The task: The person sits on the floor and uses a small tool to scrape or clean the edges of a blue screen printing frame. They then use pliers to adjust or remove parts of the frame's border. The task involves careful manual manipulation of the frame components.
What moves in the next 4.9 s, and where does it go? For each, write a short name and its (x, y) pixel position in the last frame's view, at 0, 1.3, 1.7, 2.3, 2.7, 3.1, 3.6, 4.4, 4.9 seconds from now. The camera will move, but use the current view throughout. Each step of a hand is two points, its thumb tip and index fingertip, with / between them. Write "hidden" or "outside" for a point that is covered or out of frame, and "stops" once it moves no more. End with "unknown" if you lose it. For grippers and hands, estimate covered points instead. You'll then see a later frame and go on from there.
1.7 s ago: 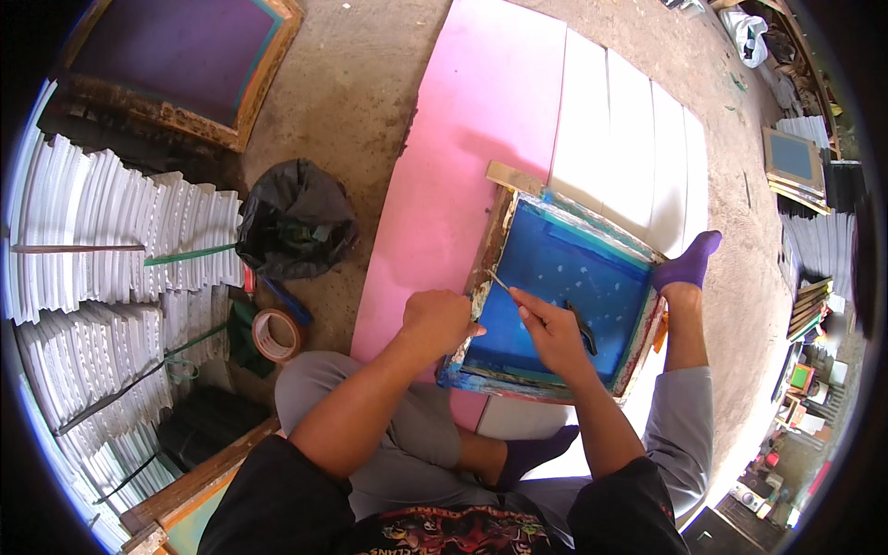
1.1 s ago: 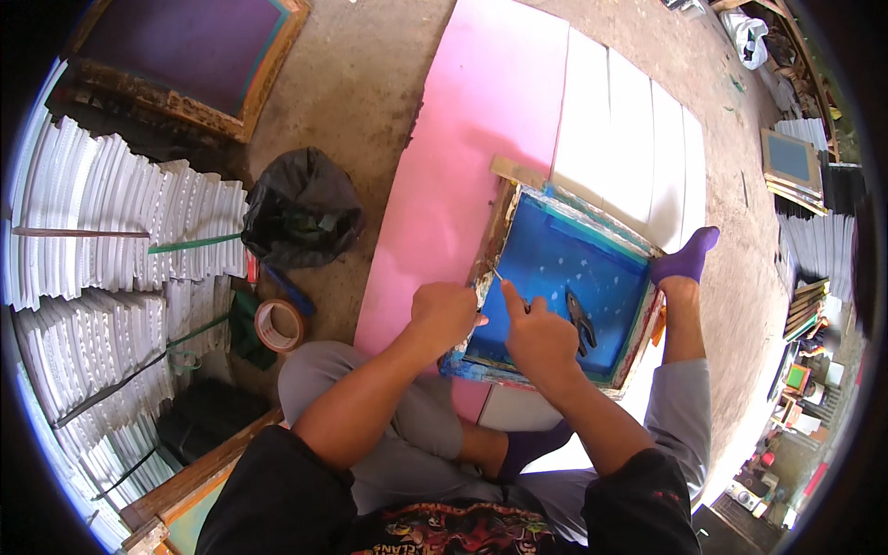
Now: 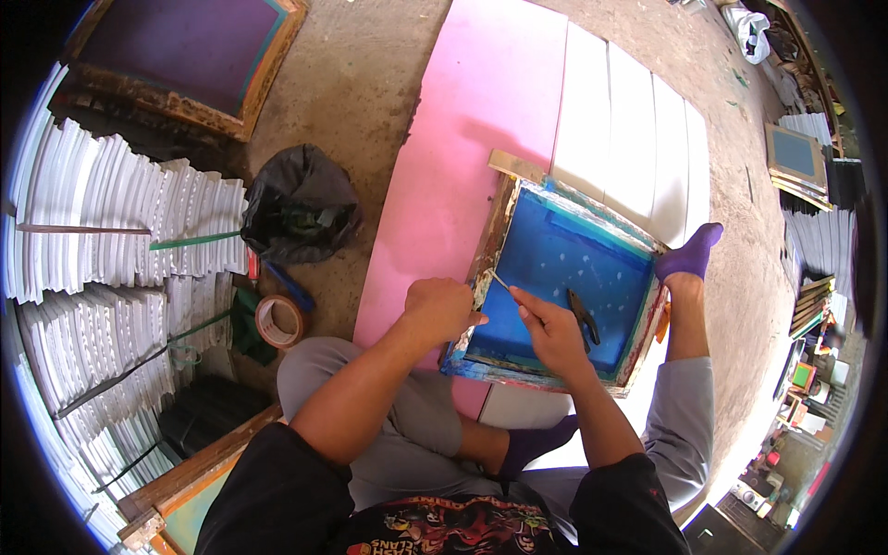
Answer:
right hand: (521, 309)/(515, 287) (517, 300)/(506, 286) (518, 292)/(504, 282) (517, 313)/(511, 293) (509, 321)/(503, 296) (514, 306)/(504, 290) (519, 299)/(508, 281) (510, 328)/(501, 301) (513, 317)/(505, 297)

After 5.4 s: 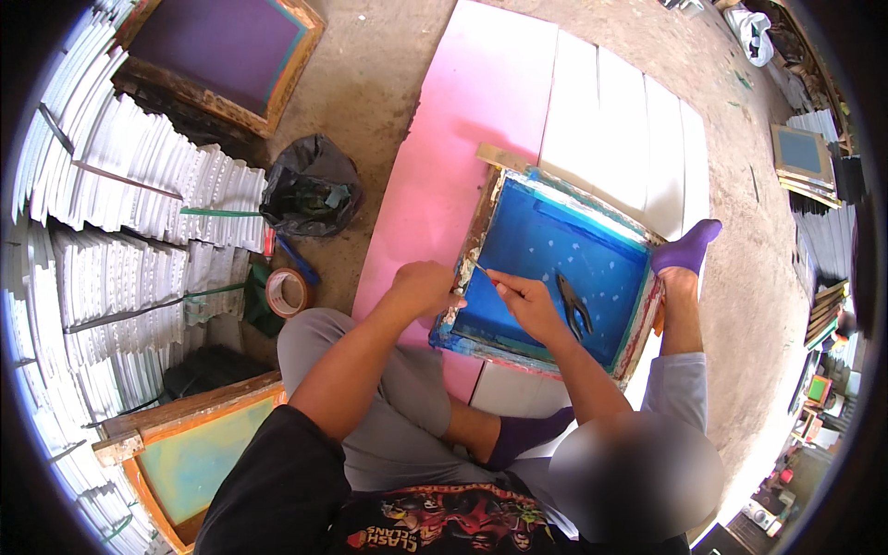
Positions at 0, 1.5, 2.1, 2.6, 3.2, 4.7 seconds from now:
small red-handled screwdriver: (490, 276) (482, 278) (484, 280) (487, 278) (486, 281) (474, 297)
left hand: (464, 308)/(443, 294) (461, 321)/(435, 329) (463, 320)/(440, 331) (463, 319)/(436, 330) (462, 323)/(436, 333) (454, 325)/(434, 331)
right hand: (498, 290)/(490, 272) (493, 297)/(488, 277) (494, 302)/(487, 281) (495, 290)/(489, 272) (496, 283)/(485, 274) (489, 320)/(483, 302)

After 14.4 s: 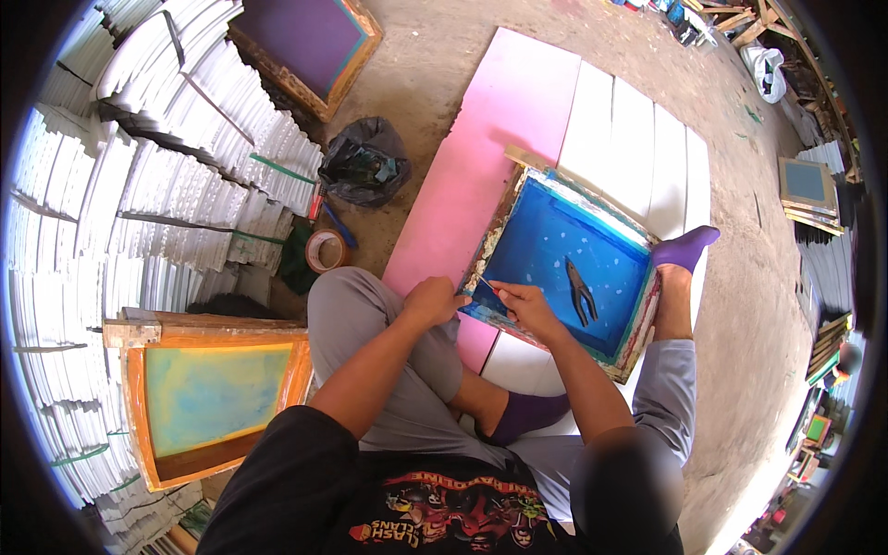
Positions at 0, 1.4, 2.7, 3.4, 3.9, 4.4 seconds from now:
right hand: (501, 292)/(491, 286) (501, 309)/(497, 294) (496, 305)/(488, 294) (498, 298)/(492, 285) (500, 302)/(493, 291) (500, 312)/(499, 297)

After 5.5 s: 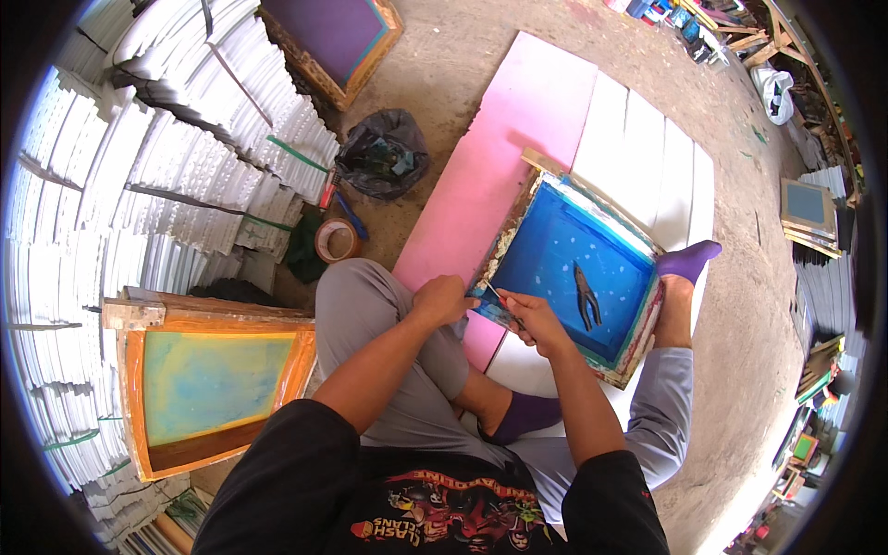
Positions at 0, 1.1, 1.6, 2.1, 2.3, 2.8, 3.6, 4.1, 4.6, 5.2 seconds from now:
small red-handled screwdriver: (498, 296) (540, 296) (529, 287) (503, 292) stops
left hand: (477, 304)/(454, 305) (494, 290)/(475, 289) (489, 290)/(472, 294) (483, 291)/(473, 308) stops
right hand: (509, 300)/(501, 295) (539, 307)/(545, 308) (529, 304)/(533, 292) (513, 313)/(509, 293) (512, 313)/(510, 295) (512, 311)/(510, 295) (512, 315)/(509, 300) (508, 307)/(508, 286) stops

